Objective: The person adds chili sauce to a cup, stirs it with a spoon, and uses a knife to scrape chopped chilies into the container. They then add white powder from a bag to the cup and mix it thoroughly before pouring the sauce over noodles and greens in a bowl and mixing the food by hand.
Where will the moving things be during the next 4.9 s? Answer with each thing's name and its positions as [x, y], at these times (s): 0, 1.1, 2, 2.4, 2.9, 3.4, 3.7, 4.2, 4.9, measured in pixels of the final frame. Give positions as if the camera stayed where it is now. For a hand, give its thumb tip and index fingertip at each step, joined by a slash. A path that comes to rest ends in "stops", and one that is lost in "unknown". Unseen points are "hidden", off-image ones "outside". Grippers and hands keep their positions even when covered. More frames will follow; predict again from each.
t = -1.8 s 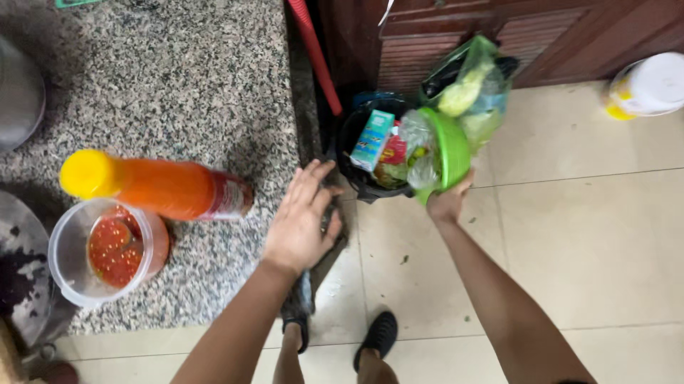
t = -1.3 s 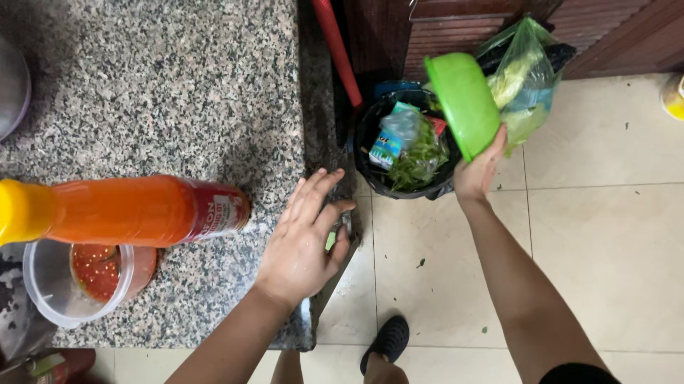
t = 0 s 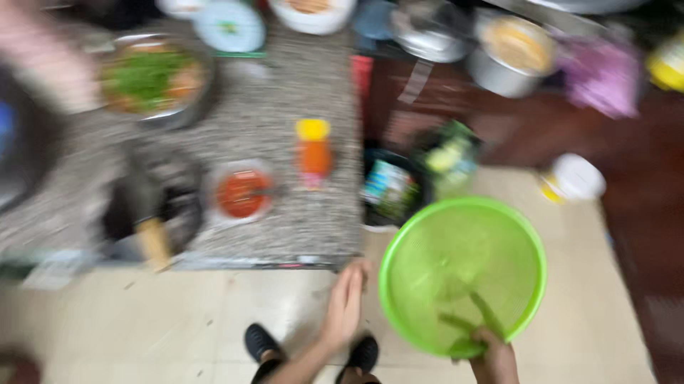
large light green plastic colander: [463, 276] outside outside outside outside outside outside hidden hidden
clear plastic cup of chili sauce: [242, 192] [242, 192] [242, 192] [242, 192] [242, 192] [300, 127] [193, 166] outside outside
metal spoon: [252, 194] [252, 194] [252, 194] [252, 194] [252, 194] [252, 194] [291, 132] [50, 318] outside
left hand: [354, 273]/[363, 269] outside outside outside outside [45, 298]/[35, 279] [50, 366]/[46, 347] outside outside
right hand: [472, 328]/[470, 290] outside/[12, 233] [77, 183]/[95, 186] [141, 179]/[160, 178] [355, 155]/[358, 160] [350, 146]/[351, 152] [273, 172]/[272, 173] outside outside

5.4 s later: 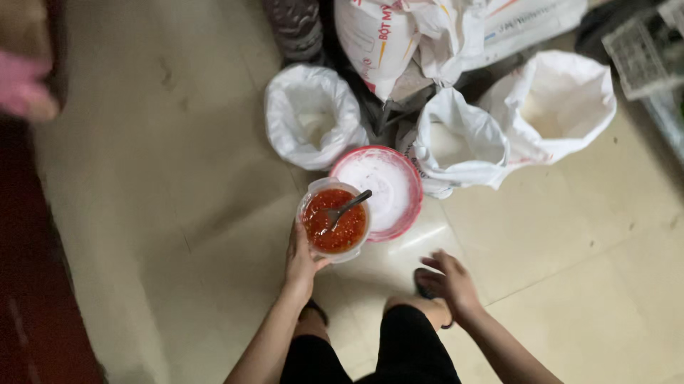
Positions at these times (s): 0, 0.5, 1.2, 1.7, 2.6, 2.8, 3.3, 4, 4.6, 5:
clear plastic cup of chili sauce: [333, 220] [298, 150] [314, 36] outside outside outside [369, 8] [401, 65] [407, 60] [396, 40]
metal spoon: [347, 206] [309, 142] [328, 41] outside outside outside [383, 9] hidden hidden [407, 45]
translucent plastic scoop bowl: hidden hidden hidden hidden hidden [365, 66] [401, 76] [424, 56] [430, 45] [471, 64]
left hand: [298, 226]/[302, 215] [265, 156]/[268, 153] [288, 36]/[296, 48] outside outside/[318, 4] outside/[322, 2] outside/[354, 6] [390, 60]/[393, 63] [394, 55]/[397, 58] [379, 34]/[380, 36]
right hand: [441, 253]/[430, 257] [427, 222]/[416, 226] [348, 109]/[343, 108] [359, 83]/[355, 85] [347, 68]/[359, 76] [359, 60]/[372, 70] [414, 81]/[416, 90] [418, 74]/[449, 62] [421, 68]/[451, 49] [471, 77]/[484, 76]

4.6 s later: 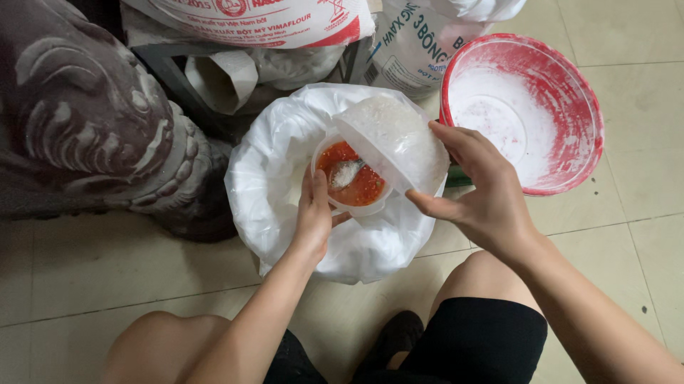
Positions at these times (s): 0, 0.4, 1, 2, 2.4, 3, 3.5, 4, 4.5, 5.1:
clear plastic cup of chili sauce: [353, 173] [310, 158] [238, 156] [233, 164] [240, 167] [252, 175] [276, 168] [334, 178] [378, 206] [381, 204]
metal spoon: hidden [321, 142] [246, 134] [241, 140] [248, 144] [263, 150] [289, 147] [352, 160] hidden hidden
translucent plastic scoop bowl: [392, 145] [456, 106] [314, 183] [304, 183] [313, 183] [328, 182] [380, 190] [478, 188] [428, 183] [423, 183]
left hand: [319, 172]/[316, 159] [272, 168]/[268, 157] [191, 181]/[196, 166] [184, 191]/[192, 175] [192, 196]/[202, 182] [205, 198]/[215, 182] [228, 183]/[236, 168] [293, 186]/[295, 174] [344, 203]/[340, 189] [351, 200]/[349, 184]
right hand: [413, 194]/[435, 126] [484, 129]/[492, 107] [311, 178]/[328, 154] [303, 164]/[316, 157] [309, 198]/[312, 177] [327, 189]/[334, 153] [405, 190]/[420, 159] [523, 194]/[530, 176] [450, 210]/[474, 151] [440, 216]/[471, 154]

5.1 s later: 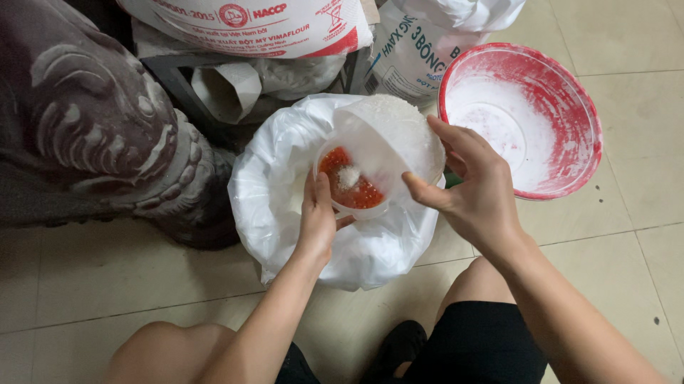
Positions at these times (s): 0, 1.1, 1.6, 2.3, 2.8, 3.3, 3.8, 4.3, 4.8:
clear plastic cup of chili sauce: [353, 178] [355, 197] [461, 329] outside outside outside outside outside outside
metal spoon: hidden [377, 180] [492, 343] outside outside outside outside outside outside
left hand: [322, 174]/[320, 162] [314, 204]/[312, 190] [423, 331]/[415, 295] outside outside outside outside outside outside
right hand: [407, 178]/[434, 117] [458, 225]/[469, 202] [504, 372]/[504, 353] outside outside outside outside outside outside

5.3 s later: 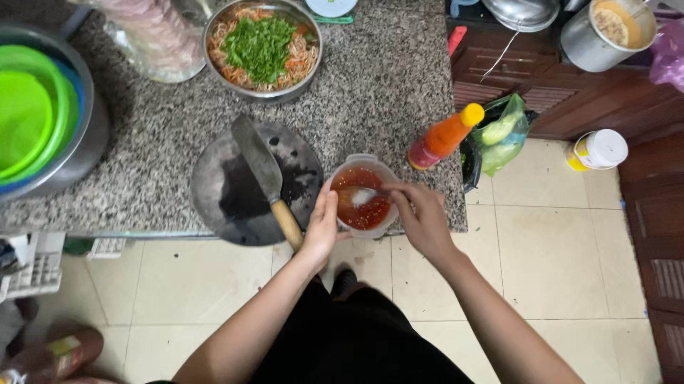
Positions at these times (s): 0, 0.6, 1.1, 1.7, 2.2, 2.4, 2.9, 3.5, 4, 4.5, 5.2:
clear plastic cup of chili sauce: [361, 196] [368, 186] [392, 188] [385, 193] stops
metal spoon: [374, 194] [390, 178] [416, 189] [406, 184] [412, 172] [409, 185] [395, 192] [412, 174] [402, 193] [410, 196] [410, 184]
left hand: [332, 193]/[332, 179] [338, 185]/[336, 172] [367, 192]/[358, 179] [365, 198]/[350, 191] [365, 201]/[350, 189] [364, 201]/[349, 190] [364, 202]/[348, 190] [363, 199]/[349, 187] [364, 199]/[350, 192] [367, 208]/[359, 198] [366, 210]/[356, 200]
right hand: [394, 196]/[386, 188] [416, 187]/[405, 182] [434, 176]/[422, 174] [427, 179]/[418, 177] [423, 168]/[415, 168] [423, 172]/[414, 175] [420, 179]/[410, 182] [431, 171]/[421, 168] [423, 181]/[412, 181] [431, 182]/[420, 183] [431, 179]/[420, 180]

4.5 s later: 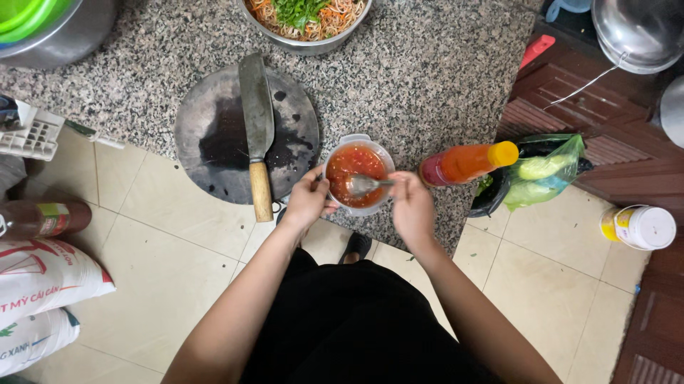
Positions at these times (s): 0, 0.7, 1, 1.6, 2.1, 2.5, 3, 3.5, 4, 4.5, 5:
metal spoon: [373, 183] [378, 170] [375, 165] [371, 175] [372, 164] [376, 175] [366, 173] [374, 164] [381, 172] [372, 177] [376, 164]
left hand: [326, 180]/[327, 167] [325, 181]/[323, 168] [325, 180]/[324, 168] [326, 178]/[323, 166] [324, 178]/[323, 165] [324, 176]/[317, 158] [326, 182]/[316, 160] [329, 179]/[319, 148] [336, 210]/[330, 139] [341, 207]/[339, 141] [342, 208]/[339, 141]

